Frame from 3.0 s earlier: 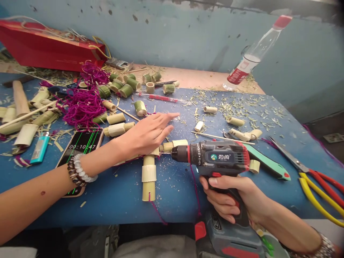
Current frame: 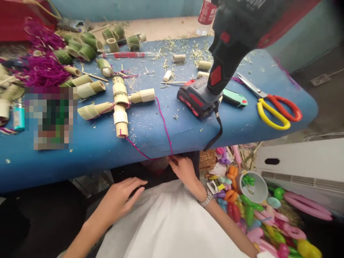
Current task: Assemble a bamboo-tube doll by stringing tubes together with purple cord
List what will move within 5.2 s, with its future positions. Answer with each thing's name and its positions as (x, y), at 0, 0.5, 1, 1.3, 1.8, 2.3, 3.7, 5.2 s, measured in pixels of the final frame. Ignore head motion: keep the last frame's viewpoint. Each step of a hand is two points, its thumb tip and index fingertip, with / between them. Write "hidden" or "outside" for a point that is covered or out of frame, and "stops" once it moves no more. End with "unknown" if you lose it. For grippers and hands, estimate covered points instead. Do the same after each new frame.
purple cord strand: (168, 136) (166, 141) (172, 157) (173, 164) (175, 142) (170, 132) (159, 119) (141, 102)
left hand: (142, 187)/(147, 183) (181, 161)/(184, 162) (188, 166)/(195, 167) (170, 138)/(183, 144) (157, 149)/(161, 153) (151, 143)/(153, 146) (130, 139)/(128, 140) (118, 106)/(125, 96)
right hand: (168, 160)/(170, 165) (189, 165)/(185, 159) (161, 203)/(159, 217) (180, 185)/(178, 213) (203, 143)/(195, 176) (207, 117)/(188, 134) (125, 142)/(120, 133) (132, 93)/(128, 95)

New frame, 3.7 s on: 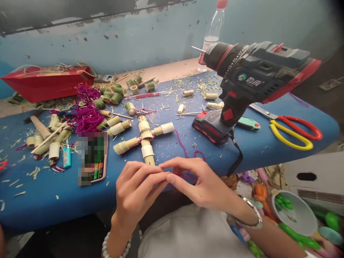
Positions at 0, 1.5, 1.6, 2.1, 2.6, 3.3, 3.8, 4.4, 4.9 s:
purple cord strand: (187, 154) (164, 131) (164, 133) (165, 133) (162, 131) (161, 132) (160, 135) (154, 137) (159, 135)
left hand: (166, 175)/(167, 178) (146, 141)/(151, 132) (146, 141)/(152, 131) (145, 140)/(151, 132) (145, 140)/(152, 132) (145, 141)/(152, 132) (146, 140)/(151, 133) (145, 140)/(151, 133) (145, 137)/(154, 136)
right hand: (167, 181)/(159, 172) (159, 131)/(156, 133) (159, 132)/(156, 135) (160, 133)/(156, 135) (159, 131)/(156, 135) (159, 132)/(156, 136) (158, 135)/(157, 139) (157, 135)/(155, 140) (155, 137)/(153, 139)

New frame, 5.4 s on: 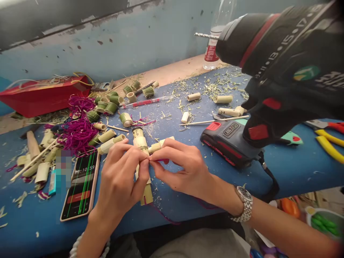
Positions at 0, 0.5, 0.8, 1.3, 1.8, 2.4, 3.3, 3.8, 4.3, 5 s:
purple cord strand: (204, 204) (215, 212) (210, 209) (195, 192) (160, 154) (157, 155) (154, 154) (187, 197) (177, 234) (183, 243)
left hand: (143, 160)/(149, 165) (147, 154)/(148, 170) (146, 154)/(146, 177) (141, 157)/(145, 148) (138, 157)/(141, 148) (139, 158)/(141, 148) (139, 158)/(142, 148) (138, 161)/(143, 160) (154, 175)/(156, 186) (163, 191)/(173, 195)
right hand: (155, 161)/(151, 165) (160, 161)/(157, 164) (161, 161)/(164, 166) (151, 151)/(152, 153) (152, 154)/(150, 156) (149, 155)/(151, 160) (151, 155)/(149, 157) (142, 159)/(146, 161) (162, 183)/(163, 190) (174, 196)/(178, 205)

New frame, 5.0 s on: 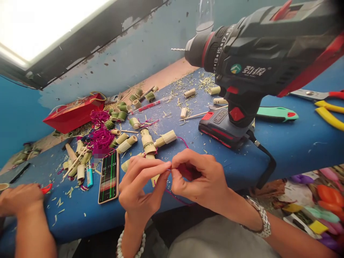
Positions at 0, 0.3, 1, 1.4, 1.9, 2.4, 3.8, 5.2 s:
purple cord strand: (180, 197) (184, 149) (181, 151) (197, 178) (199, 175) (154, 149) (157, 146) (155, 145)
left hand: (165, 169)/(170, 167) (159, 168)/(162, 173) (155, 170)/(158, 178) (146, 143)/(140, 141) (150, 145)/(144, 133) (146, 144)/(146, 133) stops
right hand: (173, 171)/(174, 174) (168, 174)/(168, 178) (159, 172)/(159, 175) (158, 147)/(158, 149) (158, 146)/(157, 147) (156, 146)/(155, 148) (155, 147)/(150, 146) (154, 148)/(156, 147)

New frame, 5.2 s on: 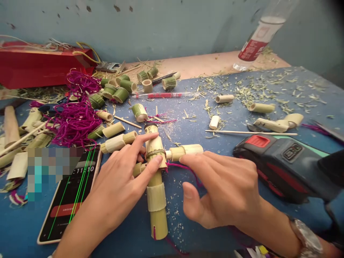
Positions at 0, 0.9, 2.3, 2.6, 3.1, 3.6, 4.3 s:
long thin bamboo skewer: (252, 133) (261, 123) (243, 154) (245, 154) (240, 154) (241, 154) (246, 153)
right hand: (186, 176)/(184, 170) (236, 129)/(226, 133) (199, 164)/(188, 159) (203, 163)/(194, 161) (200, 163)/(193, 161) (206, 162)/(195, 161) (205, 160)/(194, 161)

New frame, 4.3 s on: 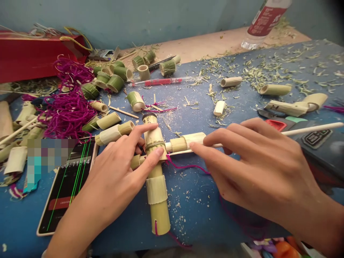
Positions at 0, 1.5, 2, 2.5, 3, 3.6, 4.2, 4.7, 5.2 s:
bamboo-tube doll: (155, 158) (156, 157) (156, 159) (146, 181) (143, 167) (151, 159) (149, 163) (145, 168) (148, 162)
long thin bamboo skewer: (258, 138) (253, 141) (261, 167) (186, 166) (173, 162) (174, 151) (173, 147) (171, 151) (166, 159)
left hand: (162, 147)/(155, 128) (162, 148)/(155, 128) (153, 142)/(157, 124) (116, 162)/(125, 146) (141, 202)/(150, 197) (152, 183)/(161, 178) (163, 216)/(164, 198) (144, 216)/(144, 188) outside/(217, 255)
right hand: (209, 148)/(196, 150) (204, 152)/(192, 151) (214, 162)/(204, 158) (177, 182)/(182, 170) (160, 176)/(173, 167) (169, 167)/(175, 169) (173, 163)/(173, 166) (164, 169)/(173, 164) (160, 178)/(178, 173)

